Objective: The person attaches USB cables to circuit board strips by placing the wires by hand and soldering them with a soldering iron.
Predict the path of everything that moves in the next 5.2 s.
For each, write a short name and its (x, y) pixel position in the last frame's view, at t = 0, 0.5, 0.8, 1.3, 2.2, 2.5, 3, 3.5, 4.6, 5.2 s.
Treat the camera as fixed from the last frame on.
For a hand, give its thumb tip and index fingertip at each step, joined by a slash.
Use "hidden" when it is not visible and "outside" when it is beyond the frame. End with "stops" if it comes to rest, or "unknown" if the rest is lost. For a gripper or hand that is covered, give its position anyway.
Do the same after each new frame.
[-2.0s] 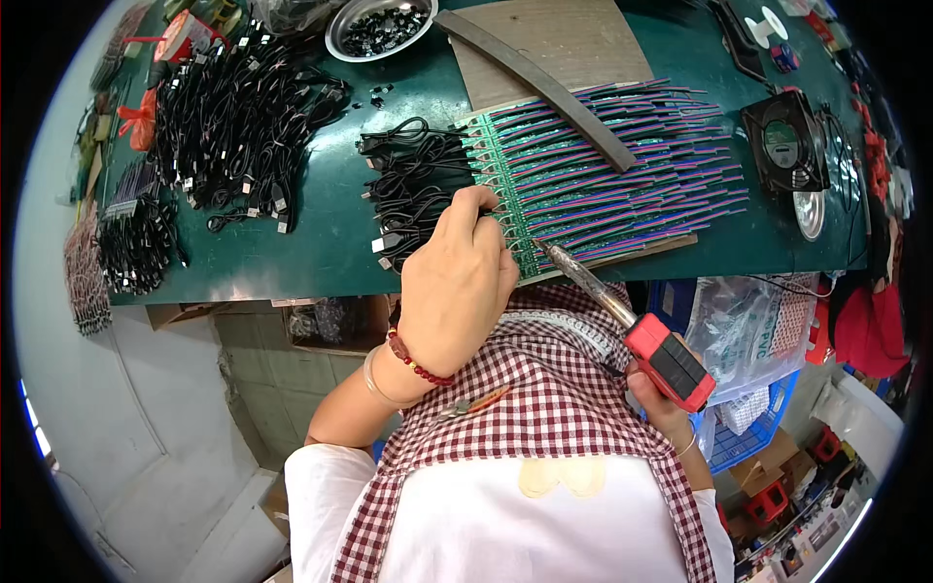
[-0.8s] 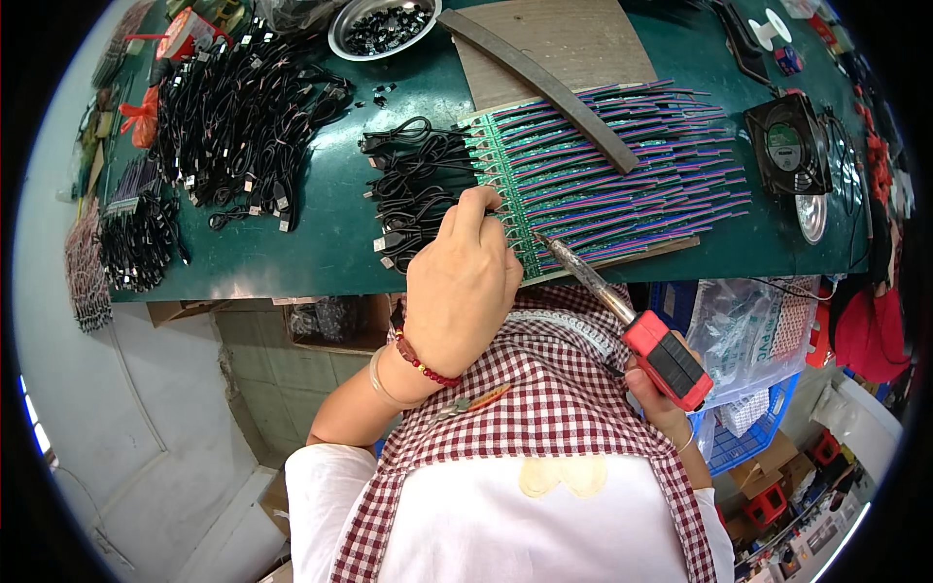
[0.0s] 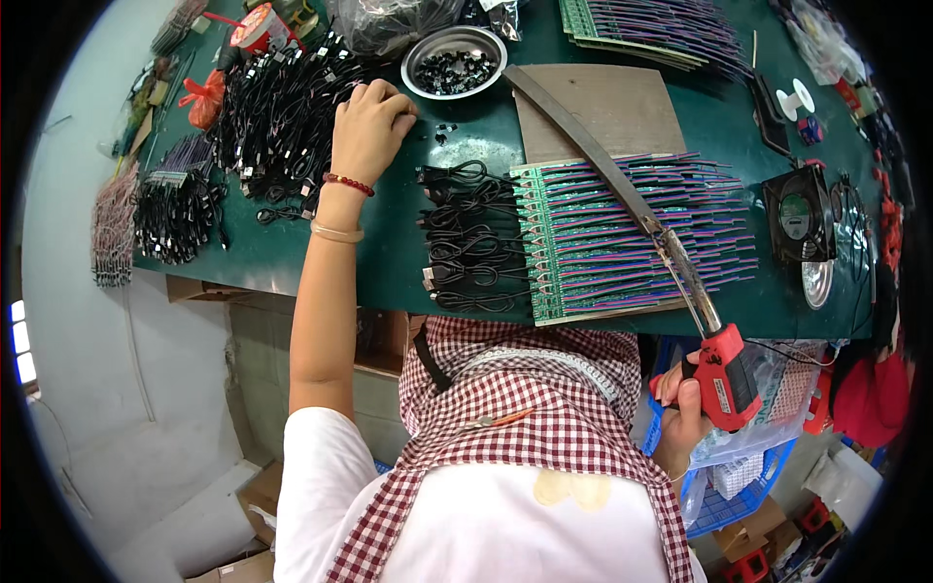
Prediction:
red soldering gun: (722, 361) (730, 302) (619, 274) (670, 275) (644, 281) (650, 281) (636, 288) (682, 357) (657, 401) (651, 404)
coiled black USB cable: (397, 105) (501, 253) (555, 321) (538, 336) (550, 336) (547, 347) (534, 338) (526, 269) stops
left hand: (403, 119)/(405, 105) (493, 230)/(525, 241) (552, 328)/(557, 318) (563, 344)/(557, 335) (560, 339)/(558, 327) (564, 347)/(562, 337) (555, 335)/(557, 328) (533, 297)/(530, 292) stops
right hand: (691, 382)/(693, 352) (672, 340)/(684, 298) (573, 336)/(599, 283) (596, 323)/(623, 282) (597, 330)/(618, 293) (588, 332)/(594, 317) (582, 338)/(585, 327) (647, 392)/(647, 382) (621, 429)/(638, 407) (618, 432)/(637, 411)

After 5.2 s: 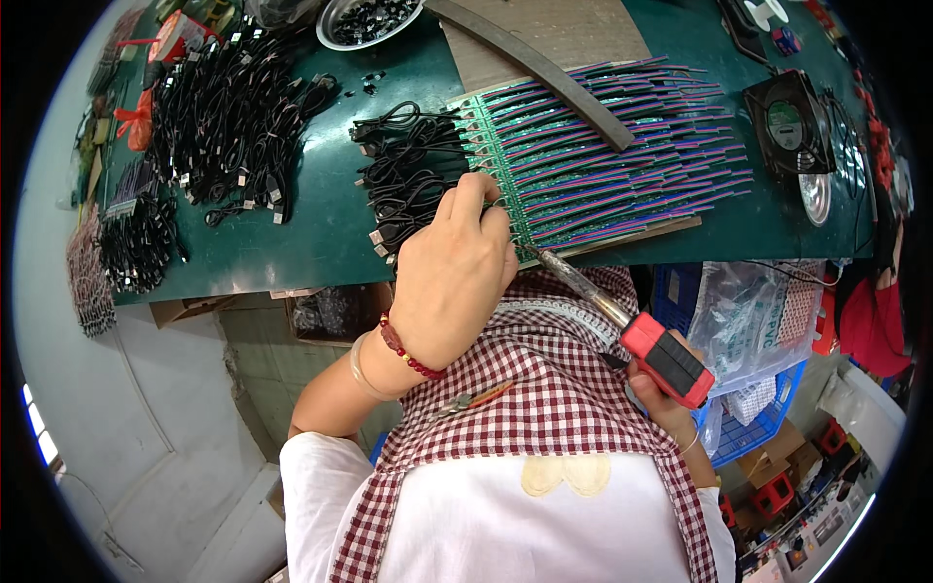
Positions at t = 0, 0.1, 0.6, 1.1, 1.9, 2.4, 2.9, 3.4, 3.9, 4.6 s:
red soldering gun: (653, 344) (653, 344) (658, 347) (674, 340) (733, 291) (749, 286) (582, 208) (649, 214) (633, 221) (617, 242)
coiled black USB cable: (487, 208) (486, 208) (489, 209) (490, 207) (433, 260) (433, 260) hidden hidden hidden hidden
coiled black USB cable: hidden hidden hidden hidden (266, 131) (210, 180) (492, 294) (484, 285) (506, 303) (502, 299)
left hand: (500, 240)/(493, 234) (500, 241)/(493, 234) (500, 239)/(493, 232) (500, 238)/(494, 231) (276, 132)/(260, 136) (178, 137)/(196, 149) (519, 285)/(500, 244) (521, 274)/(517, 274) (531, 288)/(521, 282) (537, 296)/(530, 296)
right hand: (620, 380)/(638, 352) (621, 379)/(638, 352) (621, 383)/(639, 350) (639, 373)/(643, 358) (707, 319)/(699, 281) (722, 318)/(707, 274) (541, 283)/(561, 232) (570, 273)/(577, 259) (571, 271)/(578, 245) (554, 295)/(576, 249)

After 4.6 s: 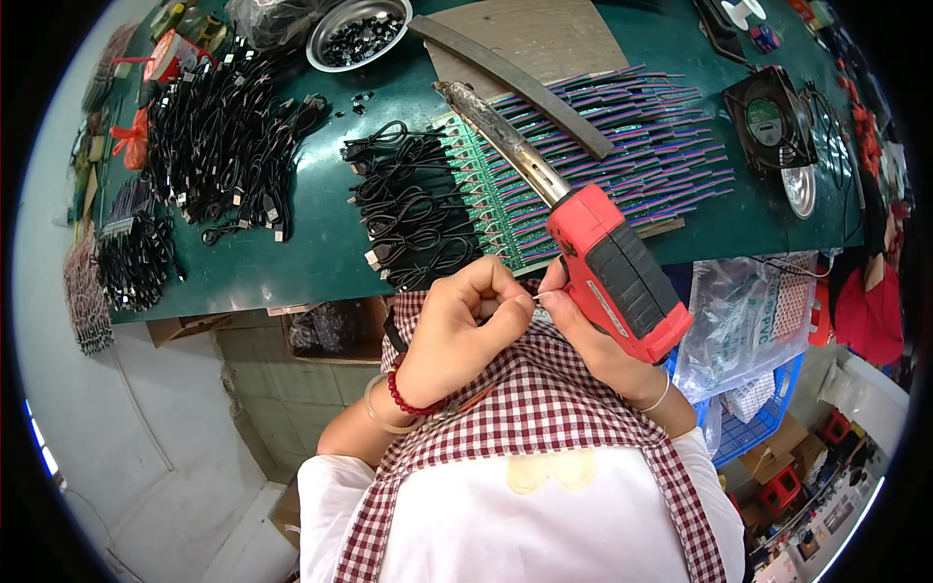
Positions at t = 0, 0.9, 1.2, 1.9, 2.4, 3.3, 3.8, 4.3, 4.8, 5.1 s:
red soldering gun: (601, 248) (609, 223) (683, 299) (644, 351) (669, 353) (662, 353) (745, 203) (673, 138) (670, 142) (669, 146)
coiled black USB cable: (491, 308) (471, 279) (477, 241) (478, 237) (479, 235) (478, 233) hidden hidden hidden hidden
left hand: (526, 304)/(519, 304) (503, 290)/(500, 285) (490, 271)/(487, 269) (491, 270)/(485, 268) (491, 270)/(485, 266) (493, 269)/(488, 265) (459, 211)/(449, 173) (478, 197)/(446, 192) (478, 202)/(474, 196) (478, 202)/(464, 199)
right hand: (542, 302)/(562, 256) (565, 289)/(568, 270) (647, 340)/(646, 303) (611, 386)/(630, 357) (631, 387)/(635, 372) (628, 385)/(633, 371) (730, 236)/(691, 190) (656, 163)/(621, 133) (644, 169)/(615, 138) (637, 173)/(611, 138)

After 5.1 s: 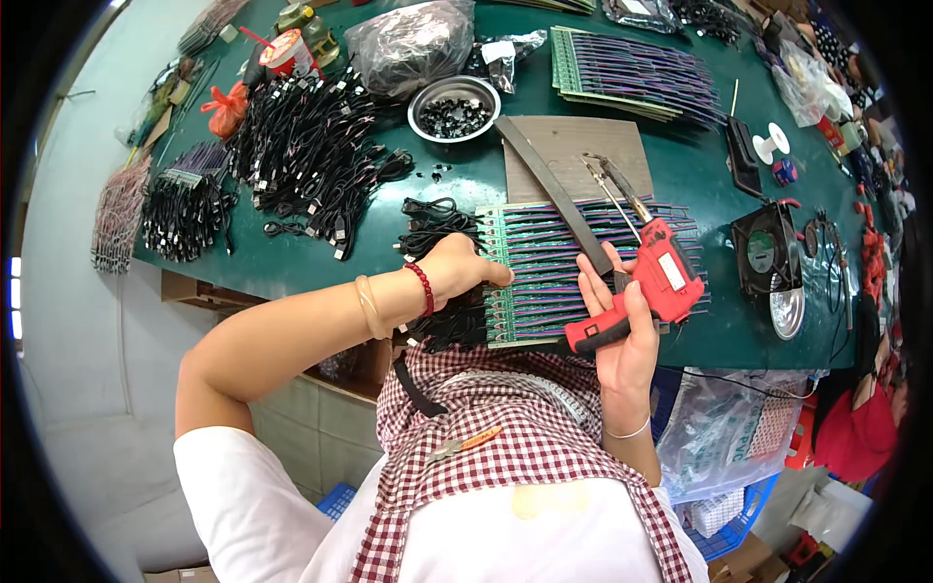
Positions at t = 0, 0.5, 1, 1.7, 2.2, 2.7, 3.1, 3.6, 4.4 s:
red soldering gun: (665, 265) (664, 264) (662, 261) (673, 263) (670, 266) (675, 269) (675, 261) (667, 272) (686, 282)
green circuit board strip with purple wires and USB cables: (525, 273) (526, 268) (527, 262) (502, 275) (167, 182) (187, 184) stops
long curved dark bar: (554, 189) (556, 191) (555, 187) (557, 183) (566, 187) (576, 196) (571, 195) (564, 196) (559, 194)
left hand: (508, 281)/(497, 276) (500, 273)/(482, 264) (503, 270)/(479, 254) (480, 263)/(479, 268) (130, 194)/(131, 209) (179, 181)/(176, 179) (161, 198)/(160, 197) (521, 259)/(501, 249) (508, 241)/(496, 246)
right hand: (635, 282)/(623, 252) (633, 280)/(623, 257) (633, 275)/(623, 256) (648, 276)/(636, 257) (648, 278)/(633, 259) (657, 288)/(639, 265) (661, 287)/(645, 270) (640, 287)/(631, 267) (662, 300)/(649, 276)

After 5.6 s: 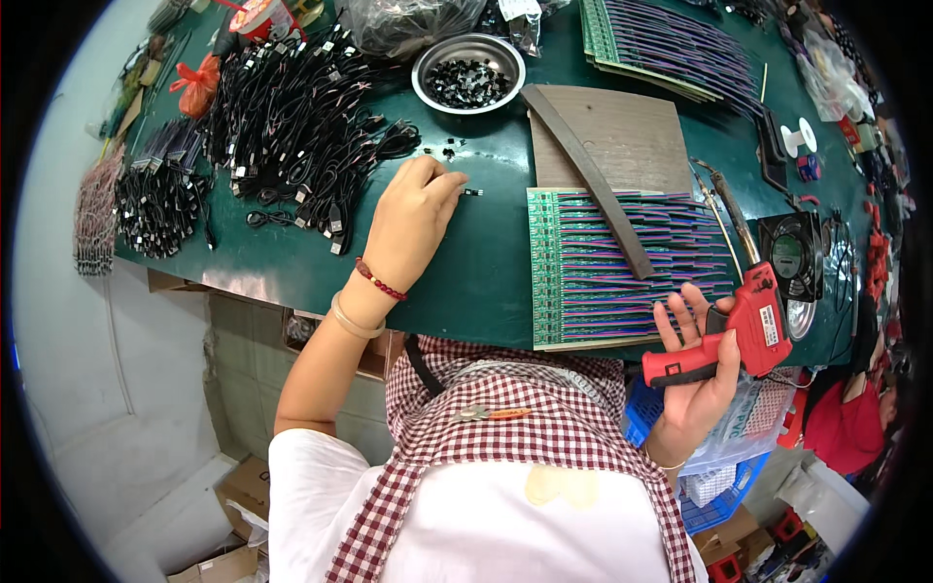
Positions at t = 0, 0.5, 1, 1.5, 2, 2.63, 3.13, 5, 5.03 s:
red soldering gun: (760, 312) (679, 301) (628, 304) (689, 302) (652, 305) (654, 305) (664, 315) (670, 311) (671, 312)
tiny black component: (461, 188) (551, 306) (570, 345) (527, 205) (530, 202) (529, 201) (528, 201) (528, 209) (529, 209)
left hand: (456, 192)/(461, 177) (546, 315)/(543, 291) (562, 342)/(551, 343) (522, 204)/(519, 212) (523, 204)/(519, 212) (522, 203)/(518, 212) (524, 202)/(518, 211) (522, 216)/(518, 223) (523, 216)/(518, 223)
right hand: (734, 331)/(722, 298) (616, 345)/(632, 309) (579, 344)/(595, 321) (658, 335)/(656, 305) (624, 337)/(625, 339) (623, 339)/(627, 327) (628, 346)/(632, 326) (636, 343)/(642, 312) (637, 346)/(641, 316)

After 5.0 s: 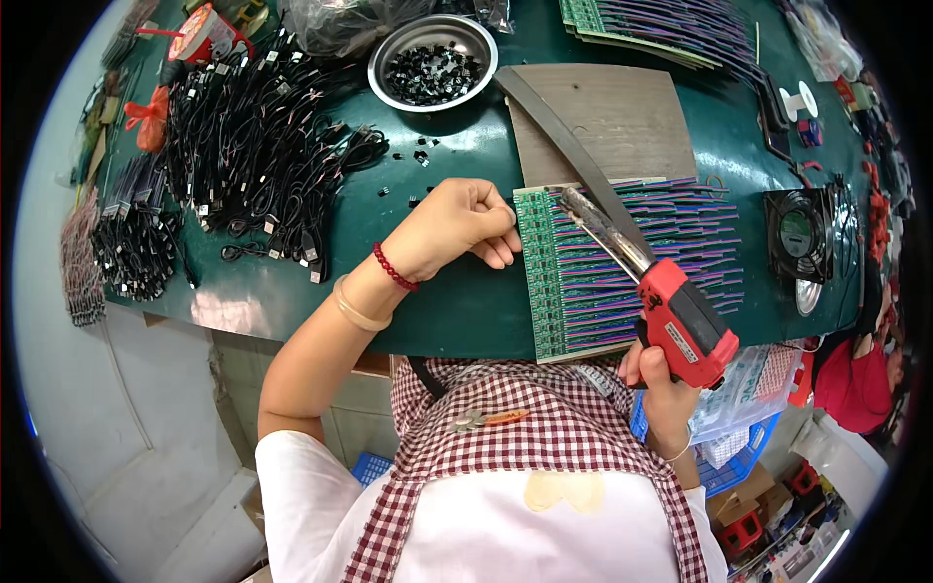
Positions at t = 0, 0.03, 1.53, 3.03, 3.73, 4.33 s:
red soldering gun: (678, 310) (678, 310) (669, 326) (682, 306) (649, 315) (674, 331)
tiny black component: hidden hidden hidden (577, 327) (578, 357) (517, 220)
left hand: (511, 216)/(506, 225) (511, 216)/(506, 224) (512, 214)/(509, 224) (561, 319)/(574, 320) (565, 356)/(565, 344) (518, 227)/(505, 234)
right hand: (643, 350)/(647, 310) (644, 352)/(647, 314) (632, 362)/(637, 327) (604, 354)/(625, 309) (585, 356)/(602, 324) (639, 370)/(643, 334)

